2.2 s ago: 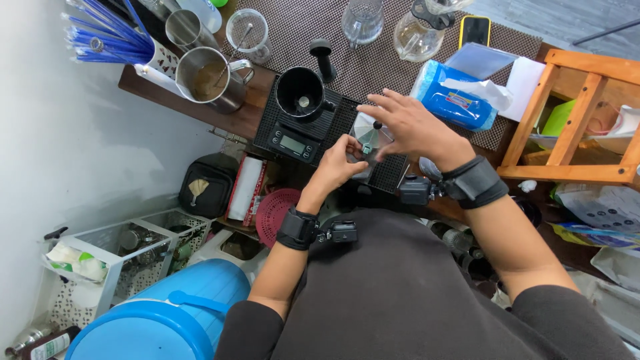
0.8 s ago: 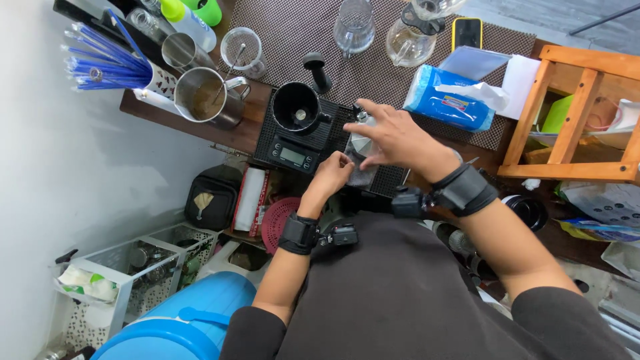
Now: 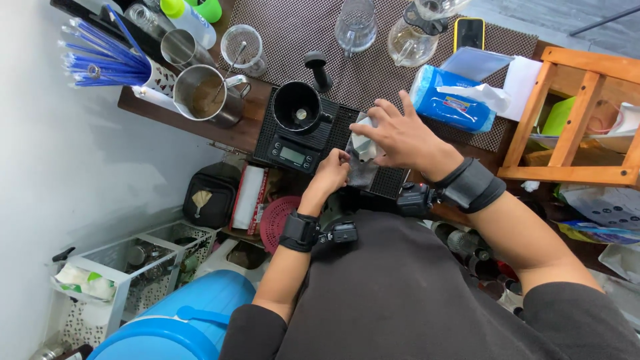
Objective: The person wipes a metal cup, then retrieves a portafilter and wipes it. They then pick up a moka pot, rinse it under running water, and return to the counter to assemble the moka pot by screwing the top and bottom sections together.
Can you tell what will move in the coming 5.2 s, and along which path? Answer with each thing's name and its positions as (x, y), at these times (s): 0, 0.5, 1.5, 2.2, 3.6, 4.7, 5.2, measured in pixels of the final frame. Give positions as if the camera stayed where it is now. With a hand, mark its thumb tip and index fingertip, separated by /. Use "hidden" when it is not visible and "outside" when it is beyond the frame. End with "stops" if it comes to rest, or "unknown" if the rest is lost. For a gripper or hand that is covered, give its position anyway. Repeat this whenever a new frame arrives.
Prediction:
right hand: (380, 161)/(353, 127) (379, 163)/(349, 135) (363, 162)/(350, 127) (376, 162)/(347, 133) (386, 175)/(345, 134) (371, 164)/(342, 138) (379, 159)/(346, 141)

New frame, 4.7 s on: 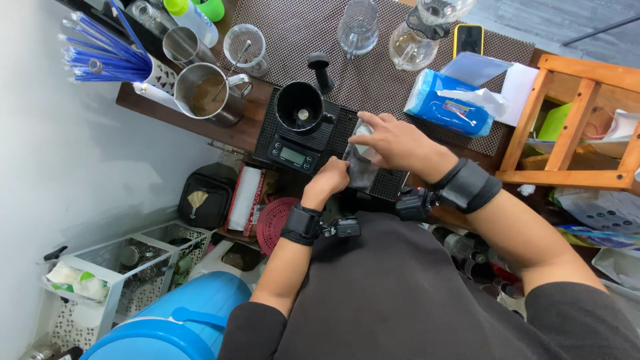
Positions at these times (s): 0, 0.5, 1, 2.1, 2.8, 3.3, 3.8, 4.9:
left hand: (342, 173)/(349, 166) (342, 172)/(348, 164) (340, 173)/(348, 162) (347, 171)/(337, 160) (344, 167)/(339, 161) (346, 161)/(339, 153) (350, 165)/(350, 155) (353, 158)/(353, 125)
right hand: (373, 165)/(345, 138) (380, 161)/(348, 142) (374, 169)/(343, 125) (409, 139)/(391, 101) (397, 135)/(393, 121) (389, 133)/(394, 127) (391, 135)/(393, 131) (388, 141)/(386, 132)

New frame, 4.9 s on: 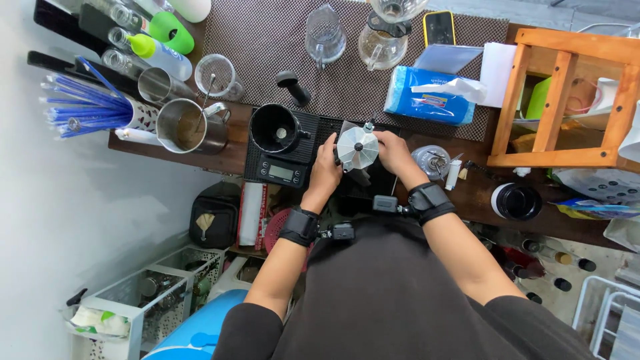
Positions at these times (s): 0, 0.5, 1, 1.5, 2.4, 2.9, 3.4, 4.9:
silver moka pot: (357, 148) (357, 148) (358, 150) (358, 150) (367, 130) (378, 101) (368, 107) (353, 117)
grey cloth: (355, 172) (355, 173) (352, 170) (349, 165) (350, 149) (350, 114) (344, 118) (335, 141)
left hand: (340, 165)/(334, 133) (340, 166)/(332, 135) (340, 166)/(334, 137) (340, 166)/(332, 137) (348, 155)/(331, 130) (335, 120)/(349, 99) (322, 109)/(358, 97) (310, 124)/(348, 103)
right hand: (373, 142)/(370, 133) (374, 146)/(371, 135) (355, 183)/(369, 135) (350, 170)/(364, 138) (355, 156)/(374, 119) (355, 134)/(374, 98) (350, 142)/(364, 107) (347, 153)/(367, 110)

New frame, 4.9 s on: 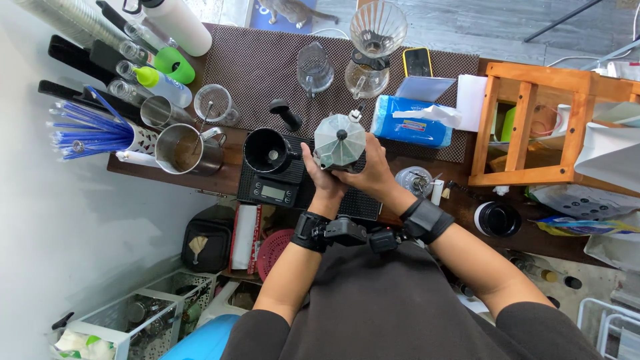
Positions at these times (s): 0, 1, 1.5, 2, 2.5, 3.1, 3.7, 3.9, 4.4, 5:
silver moka pot: (340, 141) (346, 161) (346, 159) (356, 155) (353, 161) (345, 169) (343, 173) (344, 171) (351, 156) (349, 171)
grey cloth: (324, 163) (343, 184) (340, 183) (335, 172) (335, 173) (331, 181) (332, 187) (334, 188) (335, 175) (334, 187)
left hand: (300, 147)/(336, 128) (308, 151)/(346, 139) (312, 152)/(347, 141) (334, 149)/(352, 146) (336, 154)/(353, 152) (322, 150)/(347, 145) (325, 155)/(344, 147) (325, 155)/(345, 149) (333, 152)/(352, 150) (327, 151)/(353, 151)
right hand: (335, 173)/(351, 134) (359, 181)/(329, 144) (349, 180)/(344, 129) (361, 176)/(350, 126) (362, 181)/(343, 134) (359, 184)/(325, 148) (353, 191)/(323, 148) (351, 193)/(327, 144) (355, 180)/(327, 136) (363, 187)/(323, 159)

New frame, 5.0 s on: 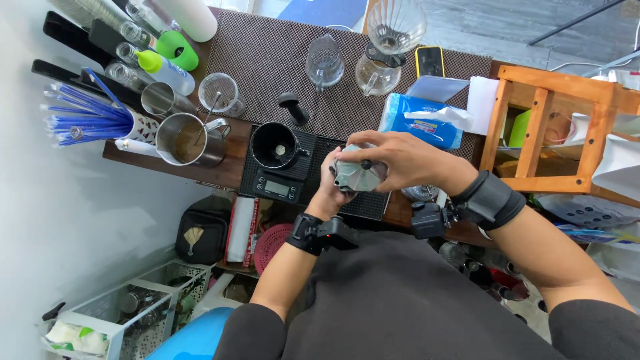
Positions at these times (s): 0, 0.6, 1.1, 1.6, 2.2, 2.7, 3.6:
silver moka pot: (359, 170) (356, 177) (358, 175) (362, 158) (364, 148) (361, 163) (366, 168)
grey cloth: (341, 185) (336, 184) (339, 183) (339, 171) (338, 159) (339, 170) (343, 173)
left hand: (335, 147)/(362, 149) (328, 153)/(358, 150) (330, 153)/(362, 152) (325, 151)/(353, 143) (331, 153)/(351, 139) (334, 144)/(360, 140) (334, 150)/(359, 146)
right hand: (375, 188)/(337, 158) (367, 195)/(334, 166) (361, 195)/(341, 158) (367, 174)/(341, 137) (369, 168)/(347, 127) (373, 181)/(340, 147) (376, 184)/(340, 154)

